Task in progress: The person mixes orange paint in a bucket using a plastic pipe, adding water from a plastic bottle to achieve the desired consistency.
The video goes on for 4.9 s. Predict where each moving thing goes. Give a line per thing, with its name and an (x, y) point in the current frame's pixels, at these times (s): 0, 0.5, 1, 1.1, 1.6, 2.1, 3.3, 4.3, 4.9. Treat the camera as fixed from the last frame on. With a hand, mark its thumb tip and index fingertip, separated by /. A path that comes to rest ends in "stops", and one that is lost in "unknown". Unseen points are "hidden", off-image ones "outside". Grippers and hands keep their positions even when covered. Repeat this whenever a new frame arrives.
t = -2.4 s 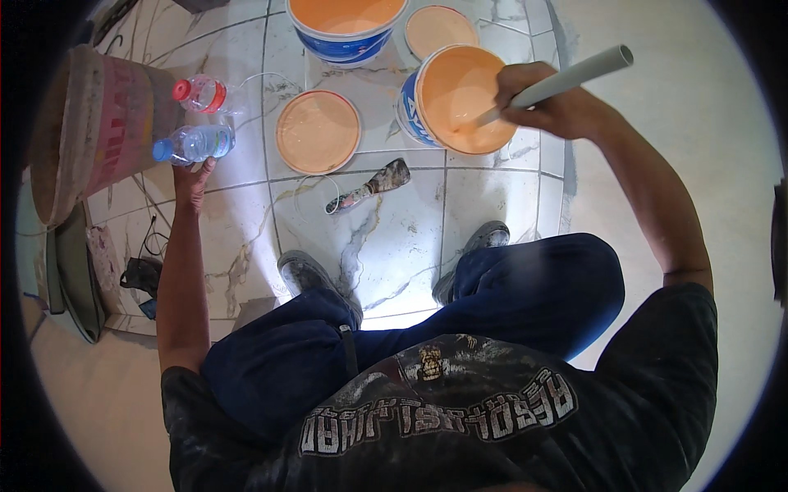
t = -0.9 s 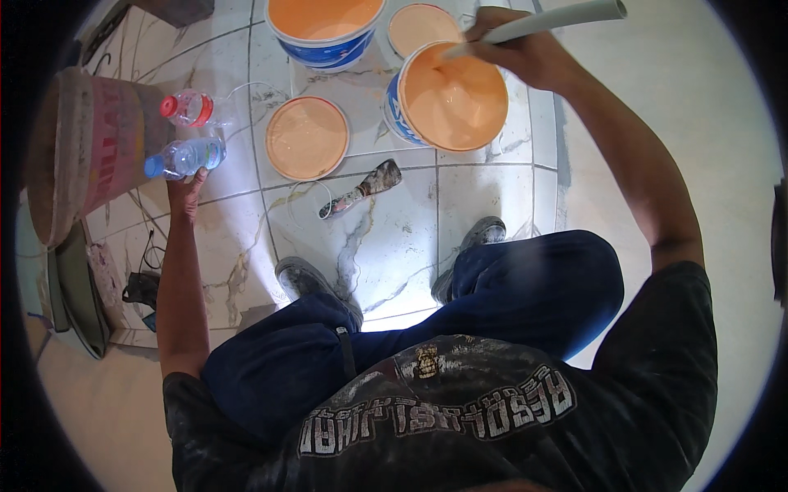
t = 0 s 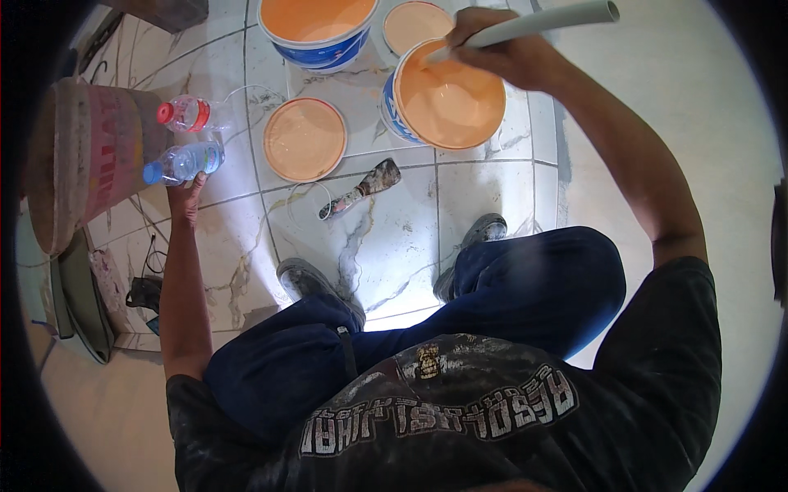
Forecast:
grey plastic pipe: (492, 36) (488, 62) (508, 82) (539, 61) (525, 38) (490, 27) (513, 26) (497, 72) (528, 35)
left hand: (206, 168)/(181, 149) (206, 168)/(181, 151) (207, 166)/(183, 147) (209, 161)/(185, 144) (209, 163)/(184, 145) (207, 164)/(183, 147) (207, 158)/(187, 144) (208, 159)/(186, 145) (207, 150)/(185, 140)
right hand: (466, 61)/(475, 57) (458, 89)/(468, 80) (481, 99)/(488, 92) (505, 78)/(513, 74) (488, 63)/(501, 60) (462, 57)/(470, 54) (481, 52)/(490, 50) (471, 93)/(480, 85) (496, 58)/(504, 55)

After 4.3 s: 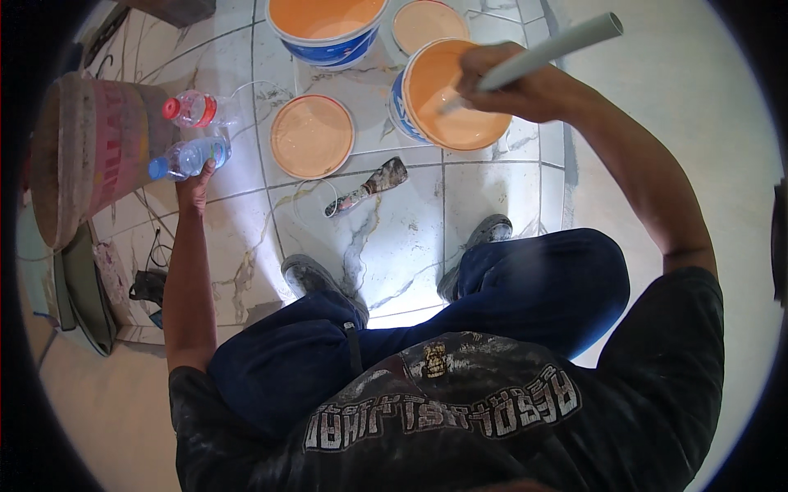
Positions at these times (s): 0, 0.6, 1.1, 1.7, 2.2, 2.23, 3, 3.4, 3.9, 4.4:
grey plastic pipe: (505, 74) (539, 37) (503, 31) (516, 44) (505, 64) (505, 63) (494, 28) (541, 75) (614, 62) (615, 56)
clear water bottle with blue cap: (195, 157) (197, 150) (191, 155) (202, 178) (248, 147) (250, 146) (320, 131) (312, 141) (304, 142) (299, 142)
blue bottle cap: (158, 169) (159, 160) (152, 163) (161, 164) (165, 110) (164, 110) (281, 73) (265, 86) hidden hidden
left hand: (213, 156)/(191, 142) (212, 147)/(190, 137) (204, 145)/(187, 137) (210, 172)/(194, 157) (261, 160)/(261, 112) (263, 160)/(263, 111) (340, 163)/(338, 111) (332, 169)/(329, 120) (324, 153)/(323, 105) (319, 153)/(318, 109)
right hand: (478, 95)/(487, 86) (503, 59)/(512, 56) (484, 45)/(488, 42) (475, 52)/(476, 42) (490, 37)/(497, 40) (489, 37)/(496, 40) (469, 38)/(478, 28) (537, 34)/(540, 21) (684, 65)/(679, 42) (685, 58)/(683, 37)

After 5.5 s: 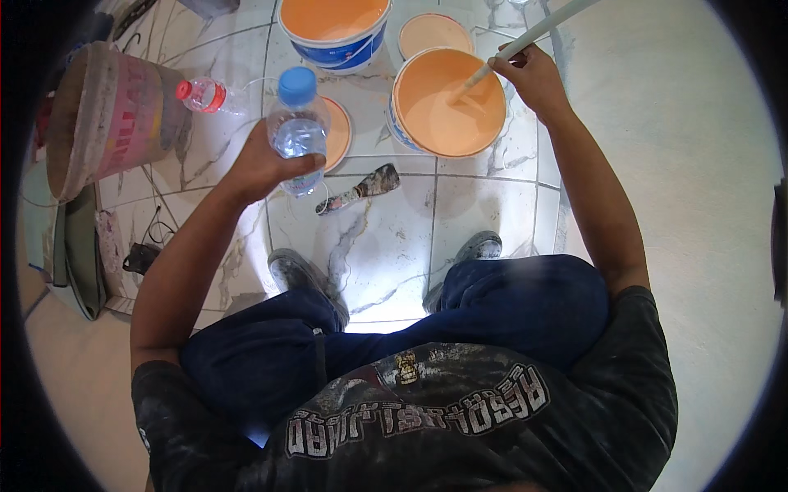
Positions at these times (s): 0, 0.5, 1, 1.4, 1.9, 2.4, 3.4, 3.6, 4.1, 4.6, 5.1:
grey plastic pipe: (508, 53) (490, 44) (502, 42) stops
clear water bottle with blue cap: (299, 141) (318, 143) (355, 133) (382, 137) (378, 163) (366, 166) (365, 169) (371, 155) (379, 165) (372, 203) (342, 135)
blue bottle cap: (297, 86) (329, 96) (395, 106) (457, 106) (471, 120) (563, 77) (542, 81) (526, 87) (461, 142) (440, 196) (388, 104)
left hand: (318, 163)/(316, 125) (333, 172)/(331, 133) (359, 167)/(351, 130) (382, 170)/(374, 129) (379, 191)/(378, 159) (377, 185)/(375, 174) (378, 183)/(376, 177) (380, 180)/(376, 161) (376, 200)/(373, 156) (364, 234)/(386, 188) (349, 161)/(339, 114)
right hand: (493, 61)/(504, 55) (482, 57)/(488, 56) (463, 68)/(468, 71) (442, 96)/(449, 102) (467, 129)/(463, 120) (529, 87)/(533, 58) (512, 94)/(517, 68) (499, 104)/(500, 80) (450, 166)/(440, 136) (435, 209)/(450, 161) (449, 69)/(470, 98)

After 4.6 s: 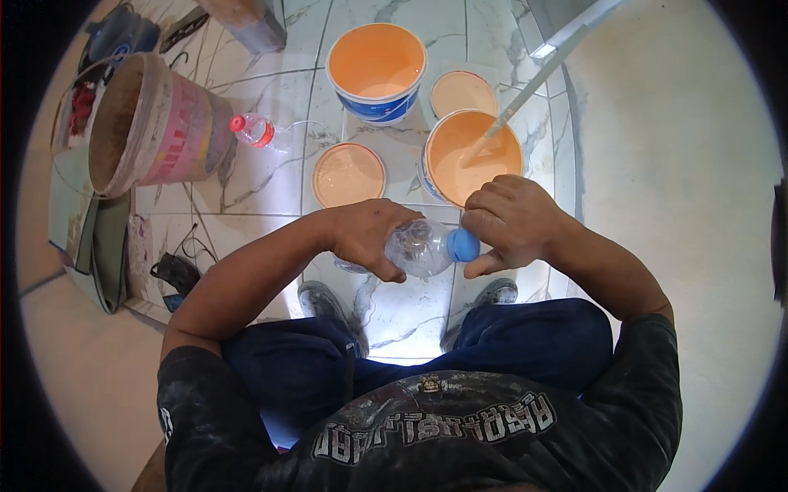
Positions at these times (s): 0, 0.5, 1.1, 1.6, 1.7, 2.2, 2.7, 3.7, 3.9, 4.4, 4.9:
grey plastic pipe: (523, 96) (523, 96) (543, 114) (524, 159) (534, 183) (523, 146) (523, 132) (524, 101) (511, 159) (461, 110) (540, 124)
clear water bottle with blue cap: (406, 247) (389, 186) (234, 204) (246, 181) (248, 181) (255, 175) stops
blue bottle cap: (464, 245) (426, 167) (208, 201) (217, 185) (219, 182) (228, 173) (223, 171) (218, 173) (218, 173) hidden hidden
left hand: (397, 273)/(418, 235) (388, 209)/(381, 167) (246, 199)/(232, 189) (255, 178)/(241, 172) (258, 177)/(244, 170) (269, 174)/(253, 164) (268, 176)/(250, 165) (259, 207)/(226, 191) (226, 226)/(205, 216) (439, 139)/(439, 51) (575, 138)/(542, 144)
right hand: (459, 255)/(474, 216) (476, 138)/(492, 160) (524, 117)/(526, 115) (490, 166)/(492, 161) (504, 185)/(504, 178) (483, 157)/(486, 152) (484, 145)/(487, 141) (487, 121)/(491, 120) (478, 172)/(479, 169) (446, 138)/(444, 129) (561, 254)/(568, 230)

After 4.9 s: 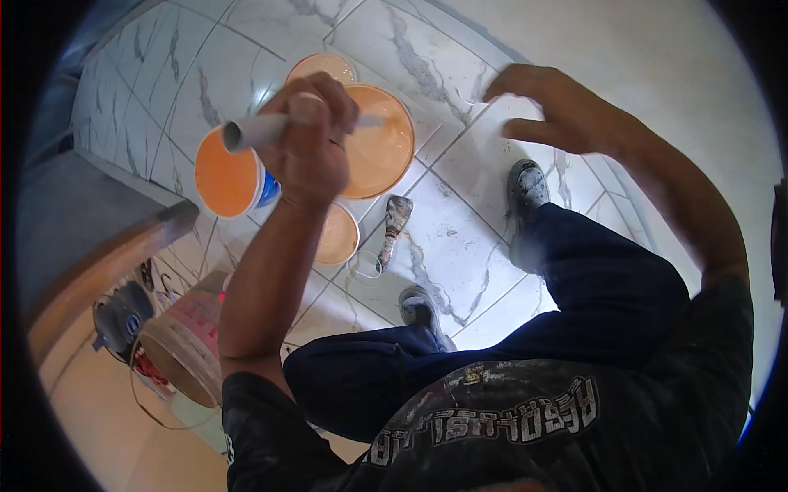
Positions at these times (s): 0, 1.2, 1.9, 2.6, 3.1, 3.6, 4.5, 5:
grey plastic pipe: (289, 125) (310, 91) (265, 129) (340, 168) (321, 165) (313, 165) (271, 119) (267, 113)
left hand: (312, 97)/(319, 127) (291, 69)/(297, 111) (256, 114)/(260, 145) (312, 146)/(315, 172) (279, 145)/(285, 170) (262, 150)/(274, 177) (218, 91)/(235, 132) (209, 82)/(228, 124)
right hand: (510, 132)/(494, 99) (577, 202)/(577, 197) (562, 196)/(562, 188) (570, 201)/(570, 192) (570, 198)/(570, 189) (571, 199)/(571, 191) (565, 196)/(565, 187) (565, 195)/(565, 185)

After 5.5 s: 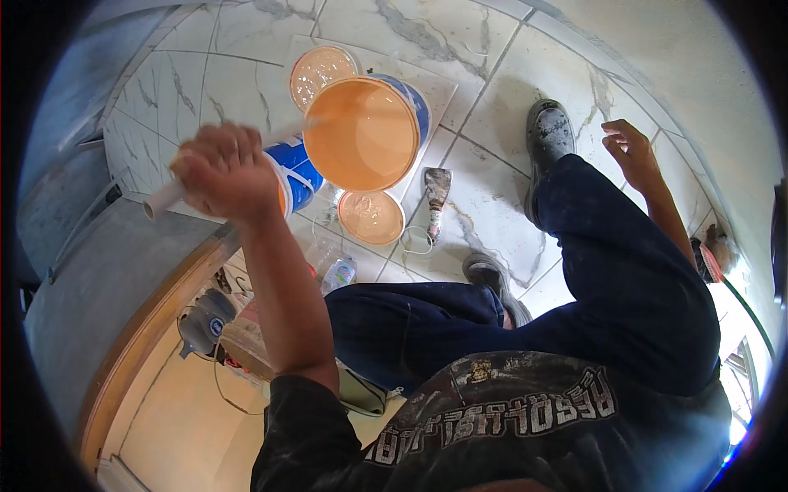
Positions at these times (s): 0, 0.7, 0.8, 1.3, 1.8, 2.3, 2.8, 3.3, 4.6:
grey plastic pipe: (234, 160) (283, 205) (300, 175) (300, 193) (298, 204) (299, 201) (307, 202) (307, 194) (263, 197)
left hand: (179, 155)/(216, 178) (223, 204)/(253, 224) (234, 178)/(267, 198) (236, 202)/(272, 209) (227, 216)/(274, 222) (234, 203)/(271, 215) (235, 207)/(277, 215) (236, 200)/(272, 216) (202, 203)/(240, 213)

